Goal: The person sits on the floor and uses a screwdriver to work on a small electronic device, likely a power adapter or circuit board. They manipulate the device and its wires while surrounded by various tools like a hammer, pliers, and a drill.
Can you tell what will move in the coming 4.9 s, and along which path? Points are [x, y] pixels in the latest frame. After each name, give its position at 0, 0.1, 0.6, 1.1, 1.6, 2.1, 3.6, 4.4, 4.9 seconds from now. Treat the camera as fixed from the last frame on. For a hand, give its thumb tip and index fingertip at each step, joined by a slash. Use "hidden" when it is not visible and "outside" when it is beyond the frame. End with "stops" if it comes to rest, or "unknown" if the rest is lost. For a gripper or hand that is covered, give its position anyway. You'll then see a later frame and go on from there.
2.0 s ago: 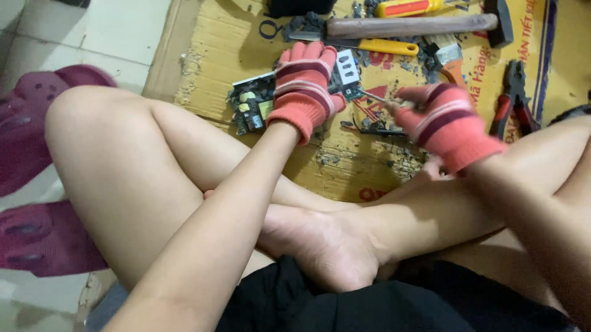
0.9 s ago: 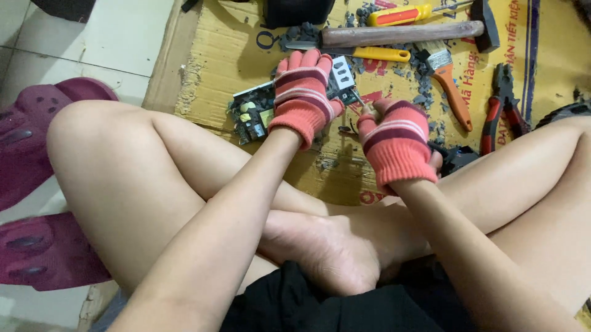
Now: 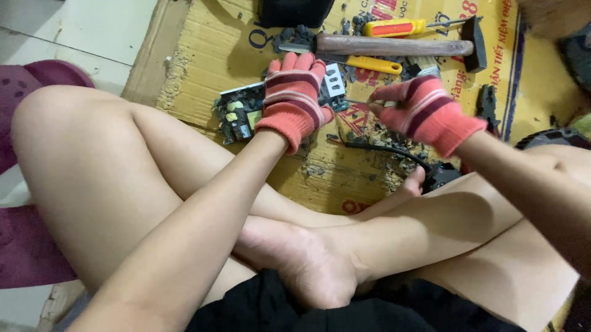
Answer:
screwdriver with cloth-wrapped handle: [380, 108] [380, 107] [375, 106] [364, 125] [371, 113] [351, 114] [355, 110] [354, 113] [359, 116]
left hand: [325, 110]/[318, 65] [324, 110]/[314, 65] [319, 106]/[314, 62] [329, 104]/[317, 45] [312, 119]/[299, 66] [311, 117]/[302, 67] [308, 114]/[300, 63] [310, 114]/[299, 62] [307, 109]/[302, 59]
right hand: [375, 112]/[370, 101] [378, 110]/[370, 98] [379, 116]/[377, 100] [374, 140]/[367, 124] [385, 128]/[376, 113] [364, 121]/[358, 112] [363, 121]/[363, 115] [363, 131]/[359, 112] [362, 124]/[366, 112]

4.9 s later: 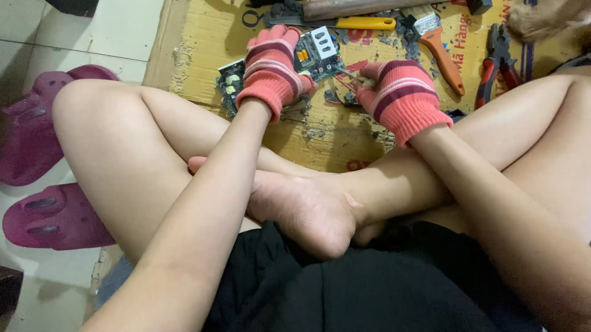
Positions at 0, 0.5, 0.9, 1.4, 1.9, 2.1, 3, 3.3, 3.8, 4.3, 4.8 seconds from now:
screwdriver with cloth-wrapped handle: [366, 84] [361, 91] [371, 84] [363, 85] [363, 85] [363, 85] [363, 85] [366, 85] [385, 78] [383, 50] [362, 50]
right hand: [361, 88]/[367, 76] [367, 103]/[359, 85] [405, 86]/[403, 71] outside outside outside outside [384, 95]/[384, 68] [386, 95]/[395, 71] [391, 66]/[391, 37] [363, 49]/[363, 44]

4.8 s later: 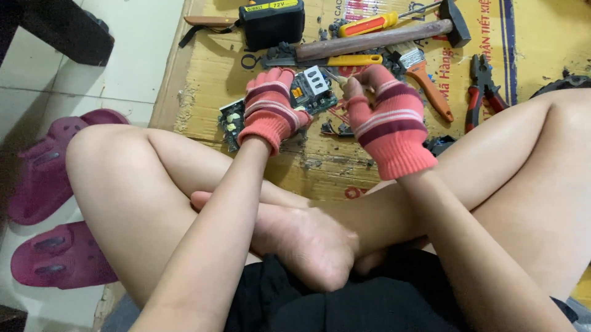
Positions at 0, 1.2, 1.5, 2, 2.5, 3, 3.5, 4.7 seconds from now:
circuit board with metal heat sink: [278, 107] [276, 104] [279, 103] [276, 102] [279, 97] [281, 99] [247, 152] [247, 152]
screwdriver with cloth-wrapped handle: [347, 86] [344, 95] [341, 97] [337, 102] [345, 112] [353, 123] [342, 149] [342, 149]
left hand: [305, 118]/[290, 75] [305, 114]/[291, 71] [304, 113]/[289, 71] [303, 111]/[288, 69] [307, 107]/[290, 71] [309, 109]/[292, 70] [379, 48]/[373, 50] [409, 57]/[391, 25]
right hand: [346, 87]/[346, 82] [344, 91]/[346, 108] [337, 97]/[342, 110] [316, 109]/[324, 114] [310, 117]/[317, 110] [363, 132]/[370, 114] [491, 27]/[486, 30] outside

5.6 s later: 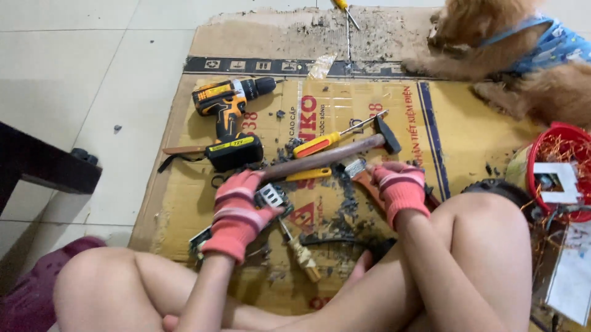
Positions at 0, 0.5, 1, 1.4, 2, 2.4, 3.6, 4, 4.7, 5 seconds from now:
circuit board with metal heat sink: [242, 221] [256, 194] [256, 191] [257, 181] [255, 185] [255, 185] [253, 179] [253, 177] [255, 183] [248, 188]
screwdriver with cloth-wrapped handle: [301, 254] [301, 254] [301, 254] [301, 254] [288, 240] [291, 224] [292, 222] [291, 220] [310, 160] [270, 216]
left hand: [280, 211]/[264, 176] [261, 221]/[244, 183] [259, 217]/[245, 183] [260, 212]/[243, 183] [260, 213]/[238, 185] [265, 209]/[240, 183] [268, 208]/[241, 179] stops
right hand: [385, 168]/[389, 166] [346, 181]/[349, 171] [321, 198]/[321, 183] [336, 186]/[333, 180] [297, 230]/[306, 223] [302, 216]/[297, 198] [301, 225]/[302, 199] [306, 216]/[302, 196] [304, 150]/[353, 91] [279, 201]/[286, 185]

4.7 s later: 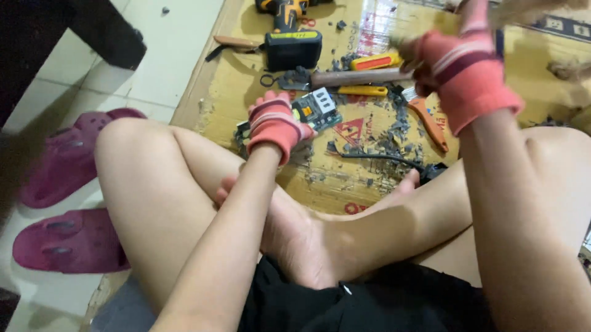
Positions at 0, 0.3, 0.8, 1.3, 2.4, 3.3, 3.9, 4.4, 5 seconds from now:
circuit board with metal heat sink: [288, 123] [278, 127] [288, 134] [291, 134] [291, 134] [292, 134] [293, 135] [292, 131] [286, 133]
screwdriver with cloth-wrapped handle: [406, 48] [343, 114] [346, 141] [351, 141] [346, 140] [348, 141] [358, 135] [361, 137] [339, 133]
left hand: [312, 136]/[284, 104] [313, 137]/[285, 107] [315, 143]/[294, 112] [309, 145]/[293, 112] [309, 149]/[298, 116] [309, 148]/[299, 116] [310, 147]/[299, 115] [310, 144]/[297, 113] [312, 141]/[297, 113]
right hand: [392, 48]/outside [341, 112]/[345, 103] [350, 149]/[352, 146] [352, 149]/[355, 148] [351, 149]/[351, 148] [352, 150]/[352, 150] [354, 147]/[357, 137] [362, 145]/[363, 129] [331, 123]/[340, 118]

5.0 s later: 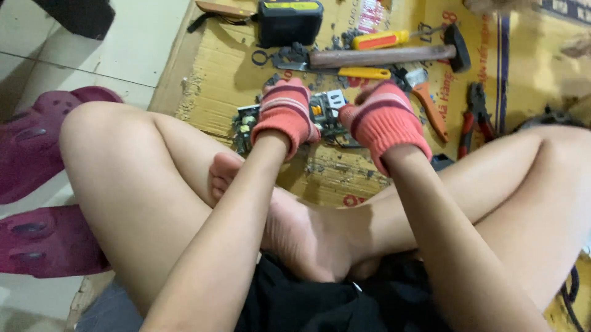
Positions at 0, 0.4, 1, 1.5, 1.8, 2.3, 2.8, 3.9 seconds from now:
screwdriver with cloth-wrapped handle: [355, 127] [341, 124] [355, 122] [353, 118] [350, 110] [344, 117] [343, 121] [348, 123]
left hand: [321, 131]/[304, 98] [319, 129]/[301, 99] [322, 127]/[302, 99] [325, 123]/[305, 97] [326, 121]/[306, 96] [323, 93]/[315, 90] [313, 89]/[302, 75] [317, 117]/[302, 79]
right hand: [347, 115]/[355, 108] [341, 124]/[351, 117] [352, 129]/[351, 116] [348, 124]/[350, 115] [354, 114]/[356, 104] [342, 122]/[346, 110] [337, 123]/[343, 119] [340, 122]/[348, 119]

